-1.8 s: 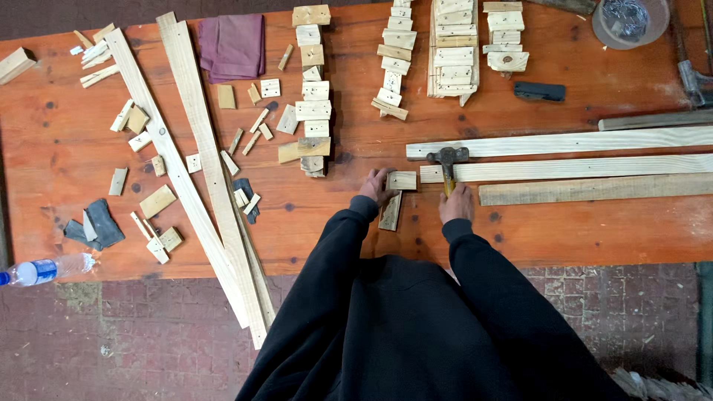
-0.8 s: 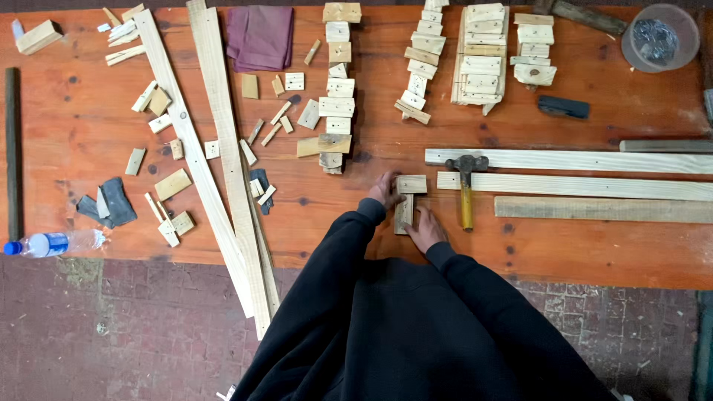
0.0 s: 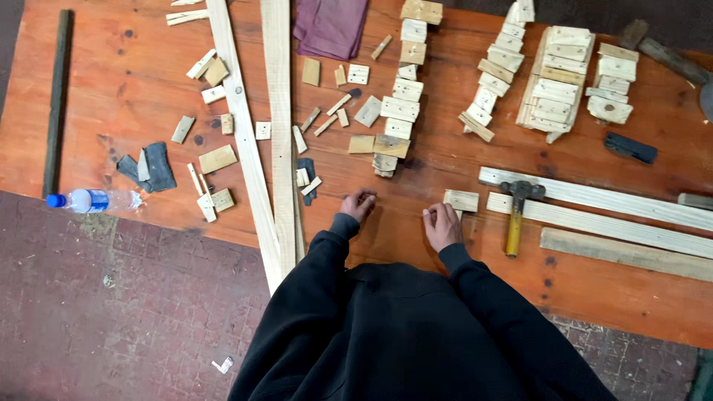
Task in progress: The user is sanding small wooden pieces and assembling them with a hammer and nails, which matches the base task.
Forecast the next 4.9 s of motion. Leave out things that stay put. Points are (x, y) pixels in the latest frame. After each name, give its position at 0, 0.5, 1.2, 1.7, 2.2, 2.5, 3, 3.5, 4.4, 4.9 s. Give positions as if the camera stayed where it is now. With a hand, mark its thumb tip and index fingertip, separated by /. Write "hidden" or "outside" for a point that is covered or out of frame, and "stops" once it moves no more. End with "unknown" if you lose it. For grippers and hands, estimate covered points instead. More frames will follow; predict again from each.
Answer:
small pale wooden block with holes: (263, 130) (263, 130) (263, 130) (263, 130) (263, 126) (261, 128) (293, 133) (400, 183) (445, 216) (448, 216)
left hand: (377, 197)/(376, 195) (332, 175)/(333, 175) (307, 149)/(309, 144) (265, 139)/(259, 126) (250, 146)/(250, 115) (254, 140)/(251, 118) (290, 142)/(284, 117) (396, 188)/(393, 169) (435, 221)/(434, 215) (437, 219)/(436, 212)
right hand: (424, 211)/(431, 212) (363, 190)/(369, 190) (334, 154)/(340, 151) (291, 149)/(296, 139) (265, 142)/(264, 125) (265, 145)/(265, 130) (297, 133)/(300, 124) (410, 183)/(411, 178) (453, 221)/(455, 218) (459, 223)/(461, 219)

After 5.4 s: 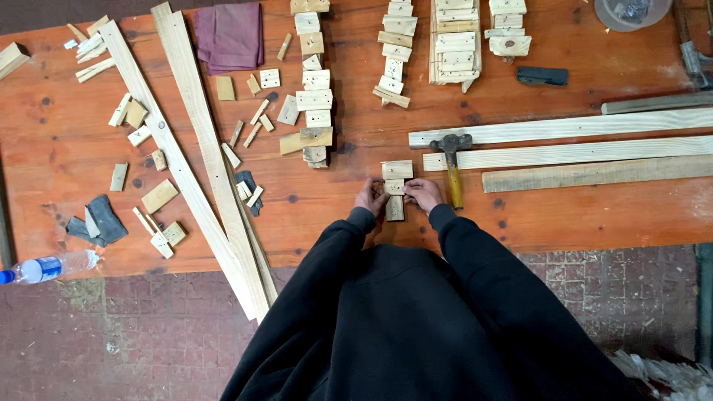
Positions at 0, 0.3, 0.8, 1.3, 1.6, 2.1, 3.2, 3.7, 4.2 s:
left hand: (387, 193)/(384, 182) (388, 193)/(383, 180) (385, 192)/(379, 183) (376, 195)/(373, 190) (368, 192)/(365, 188) (396, 177)/(395, 171) (565, 66)/(558, 63) (589, 42)/(580, 41) (592, 43)/(583, 42)
right hand: (402, 188)/(403, 184) (403, 188)/(404, 184) (406, 186)/(407, 186) (409, 194)/(410, 195) (405, 189)/(406, 190) (423, 179)/(422, 179) (625, 35)/(626, 37) (629, 9)/(627, 8) (615, 4)/outside

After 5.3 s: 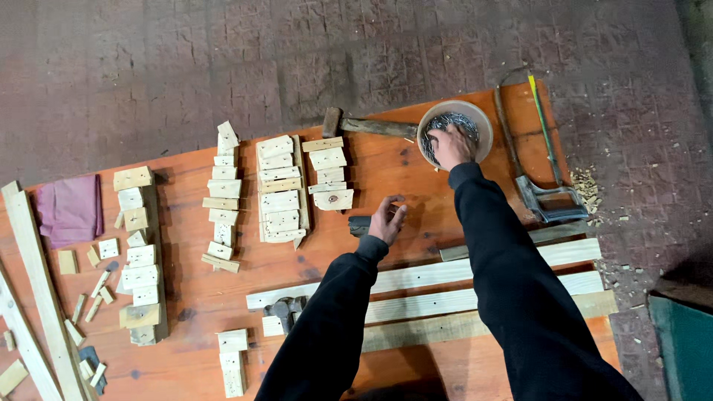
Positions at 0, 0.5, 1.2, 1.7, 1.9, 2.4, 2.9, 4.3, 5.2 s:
small steel nail: hidden hidden hidden (405, 204) (379, 250) (301, 319) (324, 336) hidden (322, 346)
left hand: (404, 206)/(402, 201) (403, 206)/(402, 201) (400, 210)/(399, 205) (398, 228)/(396, 222) (372, 257)/(370, 250) (299, 319)/(300, 314) (322, 337)/(324, 333) (347, 312)/(349, 298) (323, 342)/(322, 340)
right hand: (434, 139)/(429, 134) (436, 137)/(436, 129) (445, 142)/(445, 143) (403, 206)/(408, 195) (380, 254)/(387, 243) (368, 308)/(371, 307) (377, 320)/(376, 314) (366, 297)/(369, 298) (327, 347)/(327, 346)

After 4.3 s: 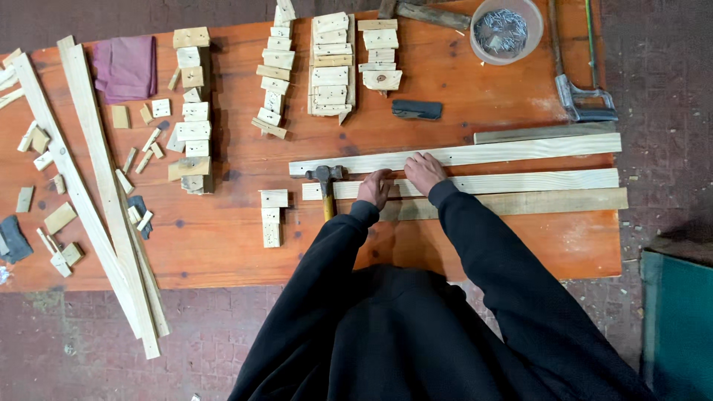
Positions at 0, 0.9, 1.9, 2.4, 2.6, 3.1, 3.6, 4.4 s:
yellow-handled ball-peen hammer: (328, 192) (328, 192) (329, 188) (312, 206) (305, 213) (301, 218) (294, 220) (292, 221)
small steel nail: hidden (372, 191) (260, 216) (268, 210) stops
left hand: (388, 183)/(391, 170) (373, 187)/(372, 187) (260, 219)/(259, 216) (271, 214)/(270, 211) stops
right hand: (407, 173)/(410, 172) (376, 192)/(376, 191) (320, 203)/(331, 197) (294, 216)/(310, 218) (287, 222)/(304, 224) (283, 227)/(301, 227) (275, 229)/(295, 233) (275, 229)/(293, 234)

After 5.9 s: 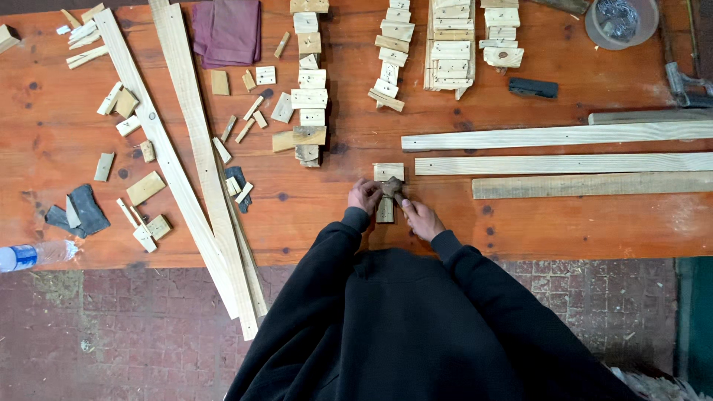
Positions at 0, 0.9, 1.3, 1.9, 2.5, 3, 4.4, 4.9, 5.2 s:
yellow-handled ball-peen hammer: (401, 199) (402, 198) (404, 196) (395, 198) (403, 196) (395, 199) (398, 197) (416, 195) (453, 174)
left hand: (382, 190)/(382, 187) (382, 190)/(381, 187) (385, 191)/(382, 187) (386, 195)/(379, 170) (390, 199)/(384, 163) stops
right hand: (406, 198)/(408, 217) (404, 198)/(409, 217) (408, 196)/(410, 215) (397, 199)/(403, 218) (406, 195)/(407, 215) (393, 198)/(402, 205) (393, 202)/(404, 208) (412, 198)/(421, 200) (449, 188)/(461, 182)

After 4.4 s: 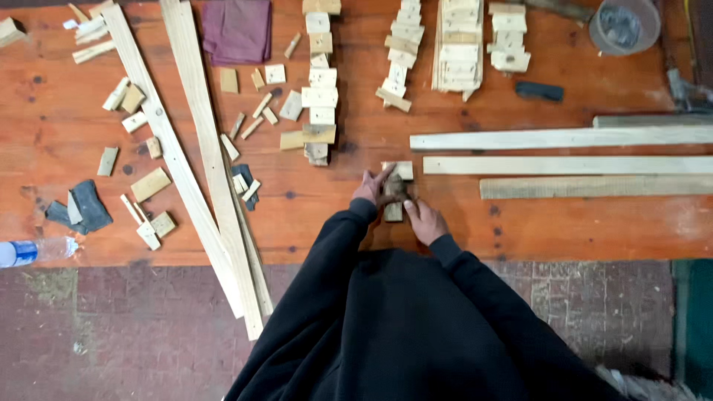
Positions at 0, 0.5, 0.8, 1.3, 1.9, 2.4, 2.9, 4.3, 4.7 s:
yellow-handled ball-peen hammer: (405, 197) (423, 195) (459, 176) (462, 176) (458, 178) stops
left hand: (396, 195)/(393, 163) (401, 197)/(393, 161) (397, 184)/(392, 162) (398, 185)/(391, 163) (393, 194)/(381, 171) (388, 198)/(378, 181) (332, 199)/(333, 195) (257, 118)/(261, 115) (249, 115)/(251, 111)
right hand: (404, 202)/(413, 208) (422, 198)/(429, 200) (457, 189)/(468, 183) (463, 190)/(474, 183) (456, 195)/(470, 184) (456, 195)/(468, 183) (373, 198)/(376, 193) (267, 89)/(271, 79) (256, 73)/(256, 52)

